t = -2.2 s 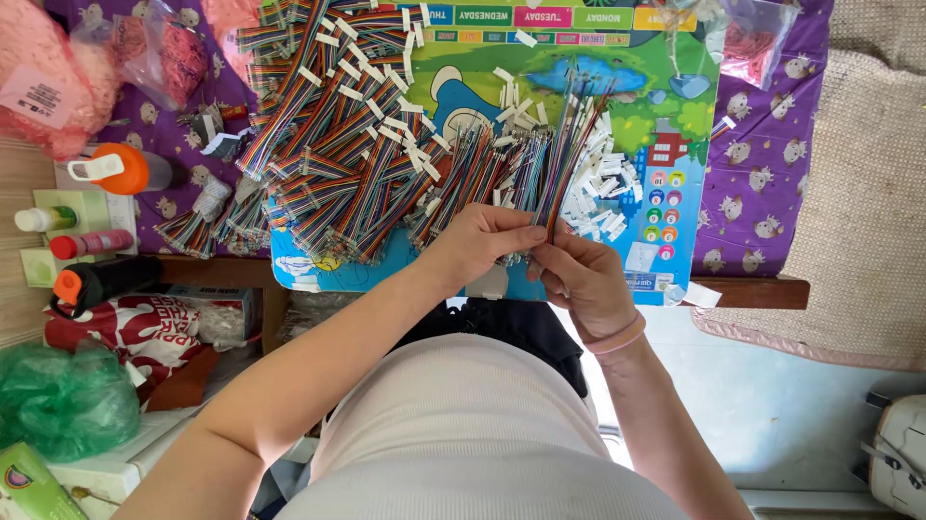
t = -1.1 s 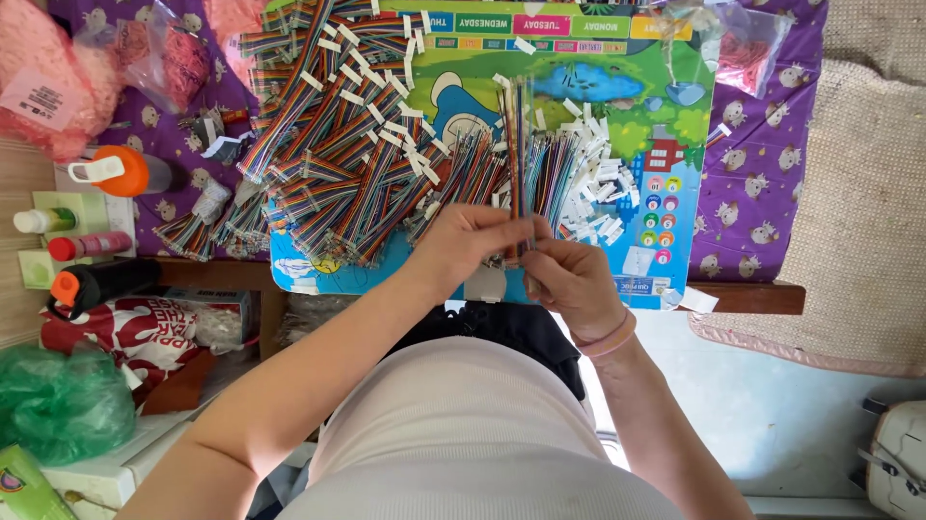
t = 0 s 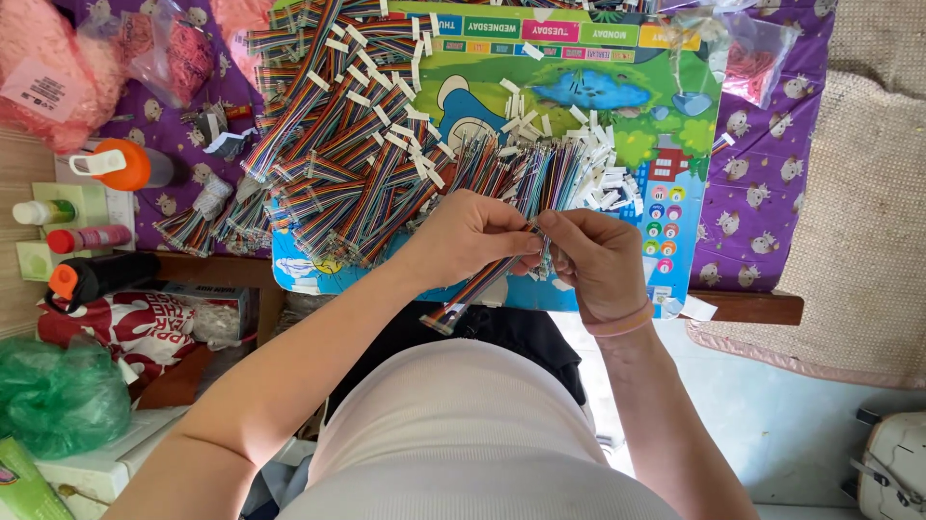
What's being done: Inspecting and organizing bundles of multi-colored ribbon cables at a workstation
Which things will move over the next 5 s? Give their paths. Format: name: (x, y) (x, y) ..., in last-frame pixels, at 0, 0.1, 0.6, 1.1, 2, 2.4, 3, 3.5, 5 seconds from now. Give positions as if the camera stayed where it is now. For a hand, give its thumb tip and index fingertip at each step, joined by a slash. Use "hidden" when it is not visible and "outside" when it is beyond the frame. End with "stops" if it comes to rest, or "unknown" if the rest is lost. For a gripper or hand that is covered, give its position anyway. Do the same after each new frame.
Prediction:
multi-colored ribbon cable: (485, 277) (489, 276) (488, 275) (487, 273) (472, 285) (472, 253) (465, 272) (461, 275) (449, 272)
small white plastic connector: hidden hidden hidden hidden hidden (532, 222) (529, 244) (535, 251) (529, 260)
left hand: (543, 243)/(540, 254) (547, 244)/(542, 256) (542, 244)/(539, 251) (539, 237)/(540, 246) (539, 257)/(536, 258) (521, 234)/(526, 236) (522, 254)/(528, 256) (522, 265)/(529, 266) (509, 276)/(517, 279)
right hand: (547, 214)/(541, 228) (551, 214)/(545, 229) (547, 208)/(536, 222) (551, 215)/(543, 230) (538, 214)/(528, 225) (556, 239)/(537, 207) (540, 255)/(533, 239) (537, 268)/(526, 244) (540, 265)/(528, 253)

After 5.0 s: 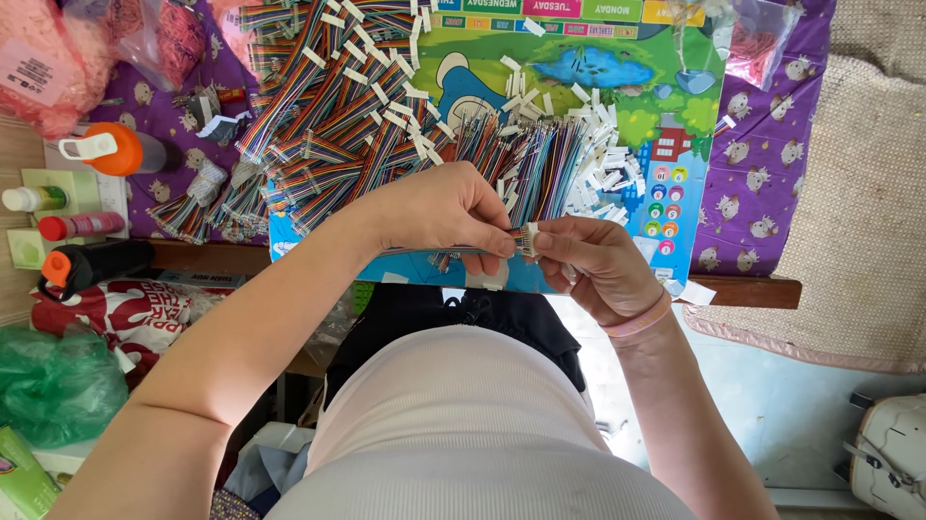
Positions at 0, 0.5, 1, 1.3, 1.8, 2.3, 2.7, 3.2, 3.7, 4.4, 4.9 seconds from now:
multi-colored ribbon cable: (451, 250) (451, 253) (453, 260) (456, 261) (456, 266) (454, 269) (448, 271) (451, 264) (446, 262) (456, 261) (463, 254)
small white plastic connector: (532, 238) (533, 240) (533, 252) (538, 254) (535, 249) (531, 247) (526, 245) (519, 247) (515, 249) (519, 242) (535, 236)
left hand: (513, 252)/(521, 255) (513, 254)/(521, 259) (514, 261)/(522, 268) (520, 264)/(526, 273) (516, 259)/(524, 267) (510, 258)/(514, 273) (510, 260)/(512, 278) (496, 257)/(499, 282) (492, 253)/(499, 276) (504, 256)/(501, 280) (512, 250)/(518, 255)
right hand: (543, 242)/(531, 231) (544, 247)/(531, 233) (540, 257)/(530, 243) (546, 260)/(535, 250) (540, 255)/(532, 246) (529, 255)/(526, 243) (525, 251)/(524, 242) (518, 256)/(517, 247) (516, 259)/(512, 248) (517, 250)/(517, 242) (537, 242)/(532, 235)

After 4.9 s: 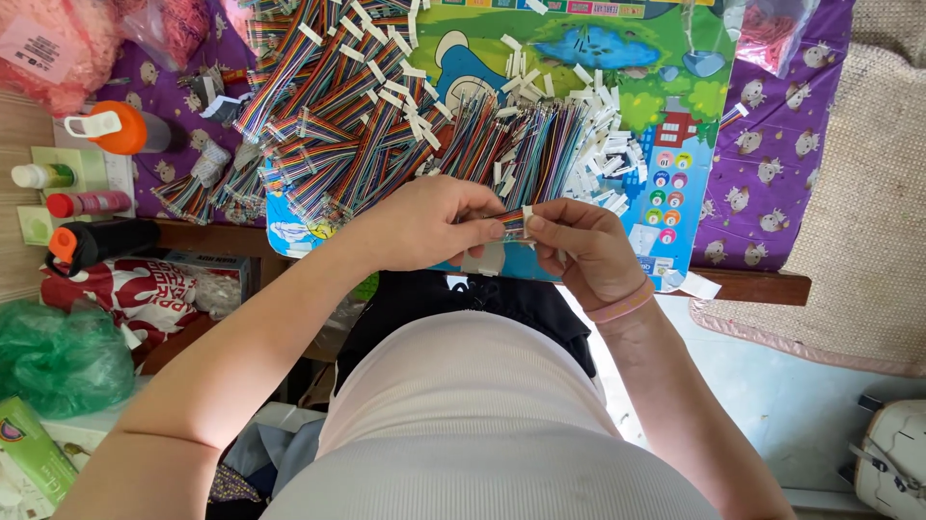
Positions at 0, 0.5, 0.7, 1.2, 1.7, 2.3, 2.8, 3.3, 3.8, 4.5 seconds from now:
multi-colored ribbon cable: (451, 234) (481, 243) (494, 247) (478, 229) (433, 222) (395, 219) (384, 221) (386, 215) (395, 230) (342, 156)
small white plastic connector: (527, 218) (564, 224) (573, 227) (560, 214) (519, 221) (483, 222) (472, 222) (470, 221) (466, 235) (344, 97)
left hand: (499, 230)/(506, 236) (536, 236)/(527, 242) (554, 239)/(546, 245) (553, 228)/(551, 230) (495, 222)/(484, 229) (468, 226)/(458, 224) (463, 231)/(453, 226) (468, 224)/(454, 221) (461, 230)/(448, 241) (362, 135)/(348, 101)
right hand: (528, 224)/(524, 217) (561, 226)/(554, 220) (567, 228)/(559, 225) (559, 219)/(549, 216) (531, 225)/(526, 221) (502, 227)/(500, 221) (495, 229)/(491, 225) (490, 228)/(487, 226) (485, 241)/(484, 235) (534, 226)/(547, 236)

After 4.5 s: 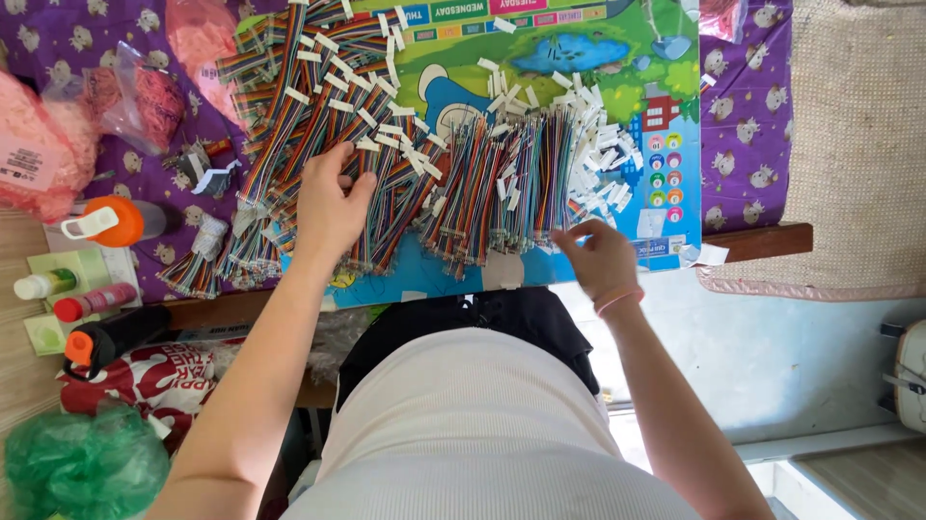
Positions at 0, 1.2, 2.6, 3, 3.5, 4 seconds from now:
multi-colored ribbon cable: (560, 176) (554, 192) (487, 264) (481, 264) (472, 241) (464, 240)
left hand: (372, 178)/(351, 148) (571, 226)/(575, 219) (546, 222)/(541, 226) (546, 227)/(543, 232) (526, 216)/(530, 232) (521, 225)/(518, 241)
right hand: (553, 229)/(566, 236) (548, 262)/(546, 272) (551, 188)/(542, 210) (544, 197)/(541, 203) (545, 224)/(527, 196) (531, 235)/(521, 210)

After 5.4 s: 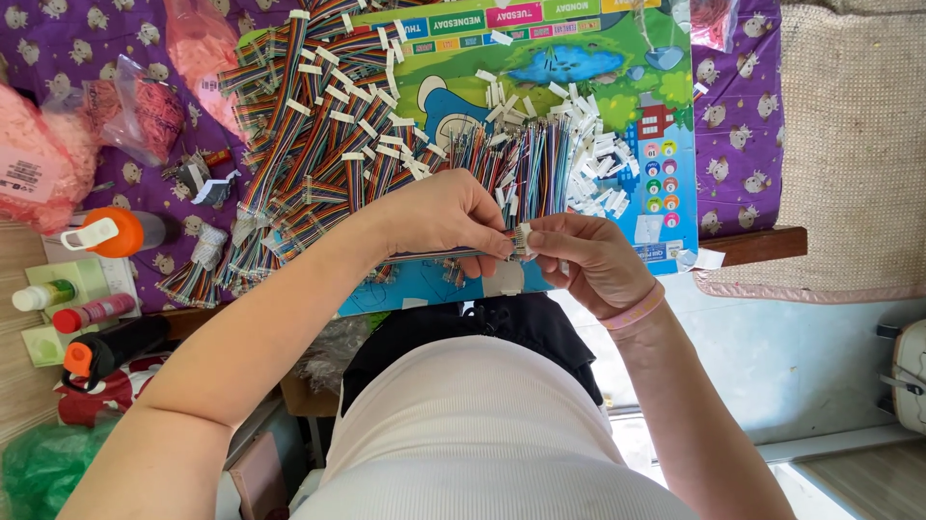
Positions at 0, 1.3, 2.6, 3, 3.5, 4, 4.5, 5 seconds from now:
multi-colored ribbon cable: (449, 254) (441, 256) (436, 254) (429, 257) (426, 249) (392, 225) (400, 224) (400, 224)
small white plastic connector: (525, 238) (515, 249) (507, 243) (501, 246) (494, 235) (426, 179) stops
left hand: (510, 250)/(510, 258) (500, 263)/(505, 265) (488, 254)/(487, 272) (487, 255)/(491, 272) (478, 243)/(472, 269) (450, 232)/(451, 200) (554, 243)/(556, 241) (555, 260)/(564, 255)
right hand: (534, 246)/(523, 237) (521, 255)/(513, 243) (503, 254)/(505, 244) (498, 254)/(501, 245) (499, 244)/(500, 236) (526, 240)/(533, 246) (541, 260)/(534, 265) (559, 261)/(560, 268)

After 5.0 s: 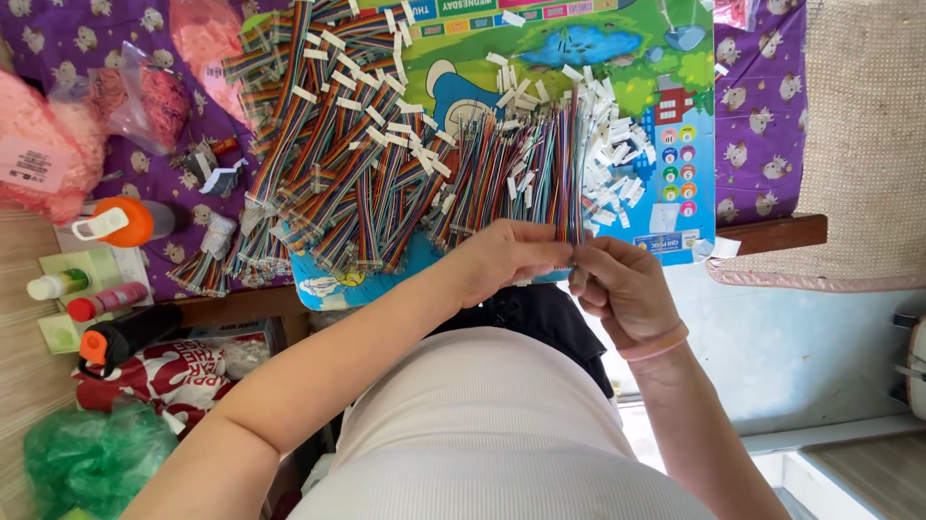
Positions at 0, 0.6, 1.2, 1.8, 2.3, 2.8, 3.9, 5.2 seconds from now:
multi-colored ribbon cable: (570, 181) (551, 167) (534, 173) (507, 258) (493, 265) (472, 255) (456, 270) (457, 272)
small white plastic connector: hidden hidden hidden hidden hidden (569, 220) (541, 256) (535, 249)
left hand: (570, 251)/(578, 246) (578, 214)/(586, 194) (565, 211)/(570, 208) (570, 210)/(570, 213) (554, 225)/(552, 225) (540, 215)/(538, 218) (523, 269)/(524, 273) (528, 266)/(532, 278)
right hand: (574, 252)/(575, 260) (557, 246)/(561, 257) (550, 254)/(558, 266) (573, 176)/(557, 210) (560, 188)/(553, 211) (579, 192)/(550, 178) (553, 264)/(538, 247) (533, 254)/(533, 245)

